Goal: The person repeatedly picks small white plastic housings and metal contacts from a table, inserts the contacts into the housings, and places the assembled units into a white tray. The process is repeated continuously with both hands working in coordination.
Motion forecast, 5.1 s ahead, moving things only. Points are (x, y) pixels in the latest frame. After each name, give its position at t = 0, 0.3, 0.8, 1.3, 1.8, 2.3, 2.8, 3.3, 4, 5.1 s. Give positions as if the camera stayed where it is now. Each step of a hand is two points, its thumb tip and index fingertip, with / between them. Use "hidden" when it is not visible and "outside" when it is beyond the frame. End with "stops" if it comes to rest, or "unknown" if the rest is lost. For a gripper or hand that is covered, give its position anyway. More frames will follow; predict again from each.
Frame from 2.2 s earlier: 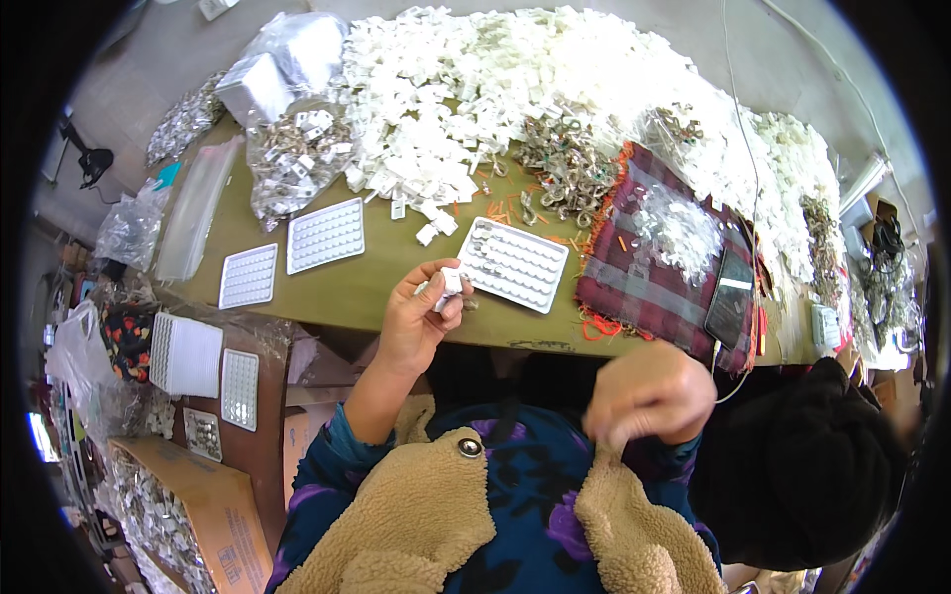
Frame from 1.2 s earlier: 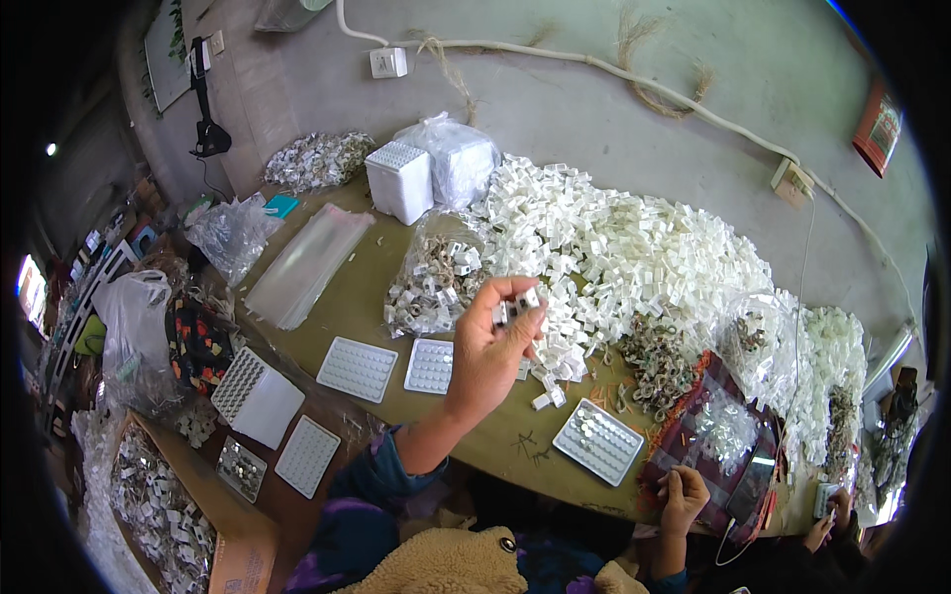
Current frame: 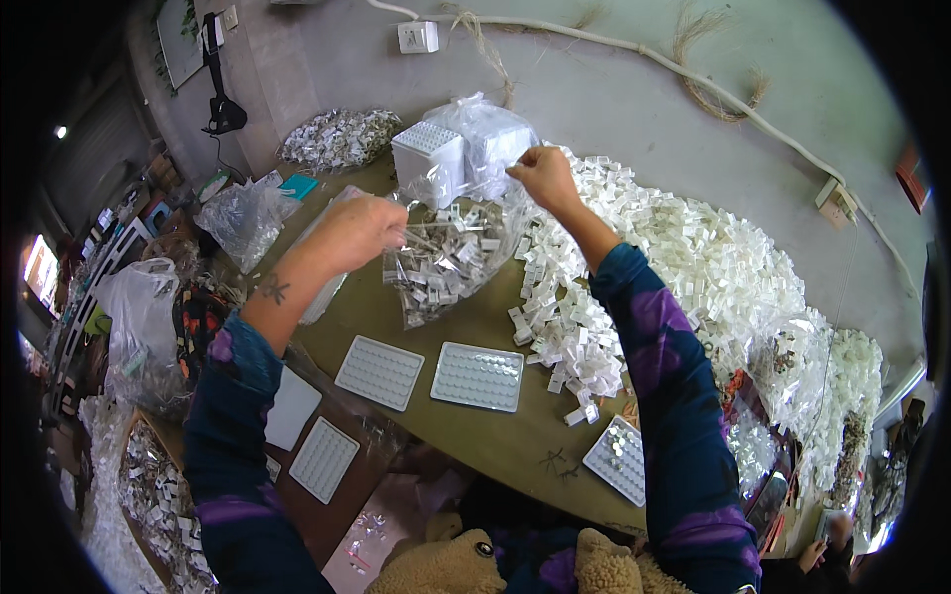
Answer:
clear plastic bag of assembled units: (449, 255) (461, 285) stops
white tray with button cells: (624, 460) (624, 460) (624, 460) (624, 460) (629, 459) (632, 451) (639, 444) stops
left hand: (402, 245)/(390, 240) (405, 288)/(399, 280) (591, 348)/(581, 327) (557, 448)/(561, 433) (577, 463)/(583, 441) (562, 483)/(572, 443) (565, 488)/(580, 451) (615, 415)/(616, 406) (674, 416)/(683, 381) (646, 488)/(643, 486)
right hand: (509, 171)/(520, 172) (509, 229)/(520, 230) (698, 396)/(696, 395) (687, 475)/(685, 477) (624, 500)/(648, 487) (632, 508)/(646, 503) (630, 511)/(642, 501) (650, 494)/(653, 496) (686, 417)/(693, 383) (667, 504)/(673, 490)

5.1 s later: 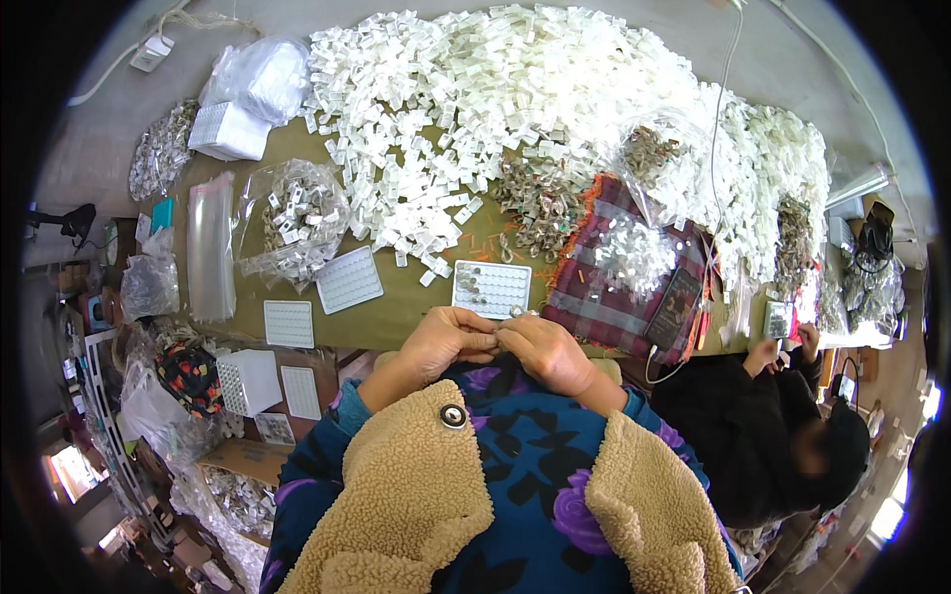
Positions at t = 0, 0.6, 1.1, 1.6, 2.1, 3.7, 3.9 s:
white hinged plastic housing: hidden hidden hidden (537, 311) (516, 307) hidden hidden
left hand: (494, 336)/(498, 330) (476, 327)/(490, 335) (504, 311)/(513, 317) (526, 311)/(530, 310) (515, 314)/(519, 299) (509, 294)/(512, 303) (506, 296)/(509, 303)
right hand: (512, 351)/(509, 341) (499, 340)/(489, 324) (530, 322)/(524, 314) (548, 317)/(549, 305) (526, 311)/(522, 303) (529, 314)/(527, 302) (527, 319)/(525, 311)

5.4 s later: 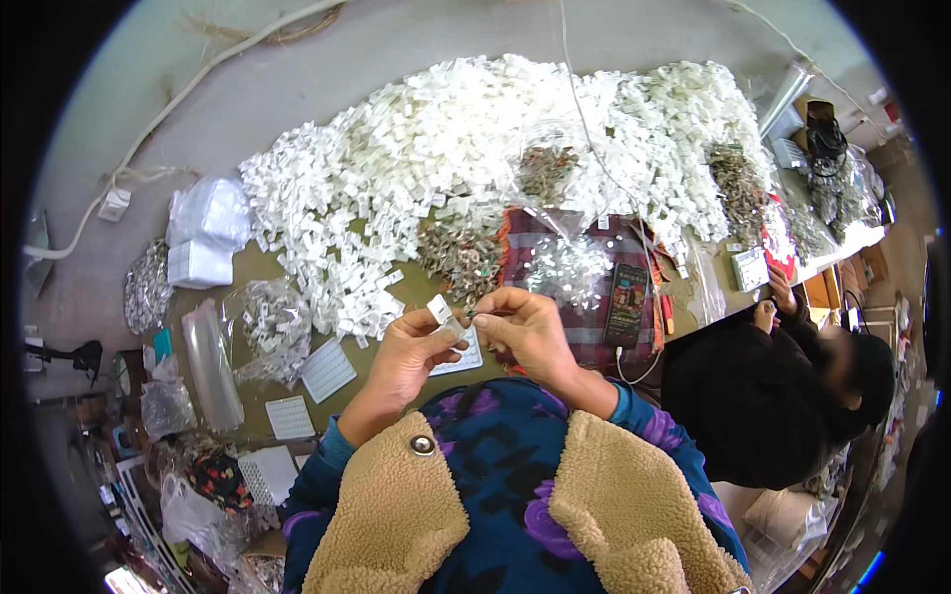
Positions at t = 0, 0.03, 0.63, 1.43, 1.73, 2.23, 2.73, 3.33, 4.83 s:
white hinged plastic housing: (443, 313) (441, 315) (438, 337) (430, 342) (429, 341) (433, 344) (429, 349) (429, 358) (425, 369)
small wire coil with metal contacts: (481, 321) (479, 321) (459, 354) (491, 358) (496, 365) (492, 364) (493, 362) (460, 365) hidden
left hand: (454, 333)/(455, 321) (453, 333)/(455, 319) (438, 349)/(448, 341) (439, 351)/(433, 339) (440, 351)/(439, 336) (449, 352)/(442, 338) (448, 356)/(439, 340) (443, 364)/(437, 349) (422, 371)/(431, 370)
right hand: (472, 325)/(472, 320) (478, 324)/(477, 318) (461, 359)/(455, 349) (466, 357)/(470, 351) (469, 359)/(471, 355) (465, 356)/(469, 350) (465, 360)/(470, 352) (461, 359)/(466, 365) (429, 337)/(428, 329)

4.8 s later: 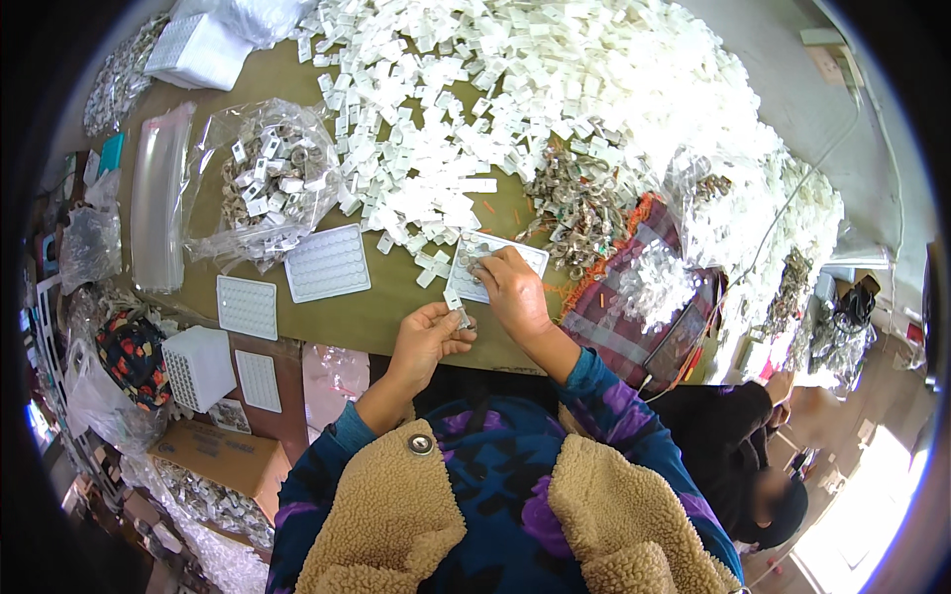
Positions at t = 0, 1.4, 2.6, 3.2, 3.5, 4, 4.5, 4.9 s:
white hinged plastic housing: (458, 309) (501, 304) (498, 340) (440, 320) (435, 304) (484, 309) (551, 354) (587, 337)
left hand: (456, 312)/(463, 312) (485, 317)/(496, 303) (483, 353)/(501, 339) (440, 323)/(447, 323) (432, 310)/(440, 309) (470, 315)/(482, 305) (536, 340)/(552, 333) (577, 351)/(582, 347)
right hand: (479, 273)/(482, 263) (509, 328)/(507, 317) (508, 369)/(497, 354) (482, 273)/(469, 259) (482, 281)/(466, 261) (505, 314)/(509, 308) (558, 362)/(562, 349) (619, 356)/(592, 331)

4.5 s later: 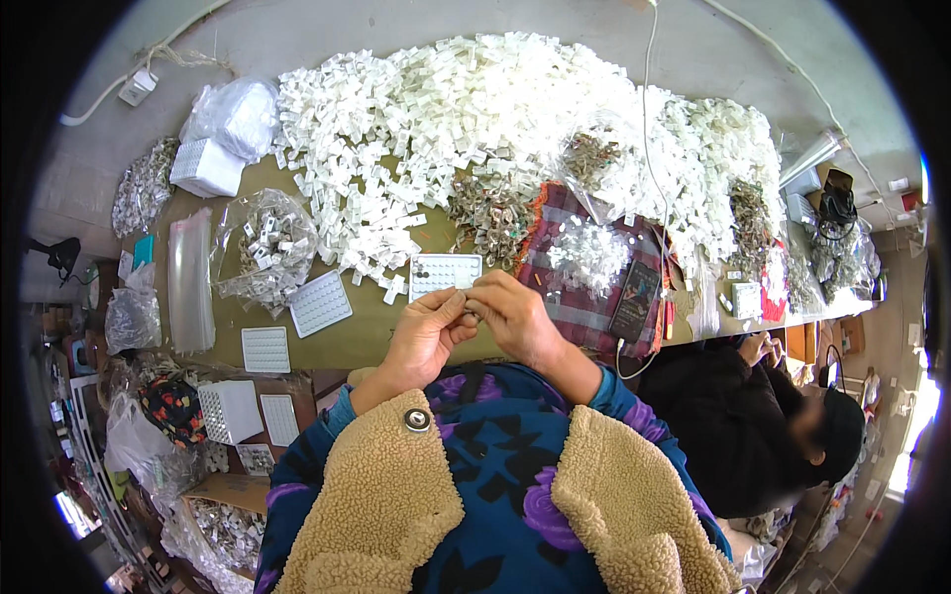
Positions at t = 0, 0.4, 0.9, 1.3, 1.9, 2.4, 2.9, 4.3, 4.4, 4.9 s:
white hinged plastic housing: (467, 303) (477, 273) (492, 287) (488, 288) (481, 294) (474, 297) (489, 297) (423, 329) (404, 328) (379, 340)
left hand: (453, 296)/(468, 291) (475, 287)/(484, 286) (472, 276)/(487, 286) (473, 276)/(484, 289) (472, 284)/(481, 287) (463, 285)/(472, 288) (475, 291)/(489, 284) (413, 325)/(424, 320) (393, 327)/(401, 317) (373, 320)/(389, 322)
right hand: (471, 306)/(468, 293) (500, 273)/(484, 270) (496, 294)/(497, 286) (491, 308)/(496, 295) (561, 306)/(561, 302) (539, 303)/(541, 298) (518, 300)/(522, 294) (429, 325)/(430, 320) (414, 306)/(414, 303) (393, 301)/(391, 289)

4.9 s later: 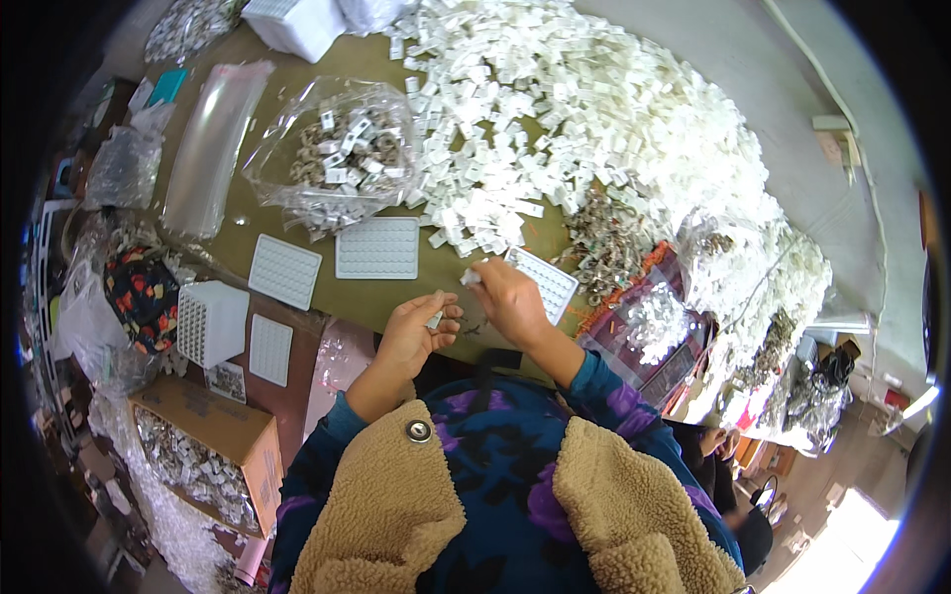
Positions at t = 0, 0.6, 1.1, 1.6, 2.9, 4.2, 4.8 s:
white hinged plastic housing: (470, 278) (513, 329) (481, 311) (579, 329) hidden hidden hidden
left hand: (437, 295)/(453, 304) (499, 319)/(511, 328) (472, 319)/(481, 312) (565, 316)/(579, 320) (519, 334)/(510, 313) (456, 312)/(444, 296) (431, 361)/(422, 338)
right hand: (472, 287)/(477, 274) (553, 312)/(549, 295) (566, 240)/(564, 240) (608, 313)/(627, 311) (532, 294)/(524, 288) (437, 252)/(433, 247) (423, 275)/(421, 285)

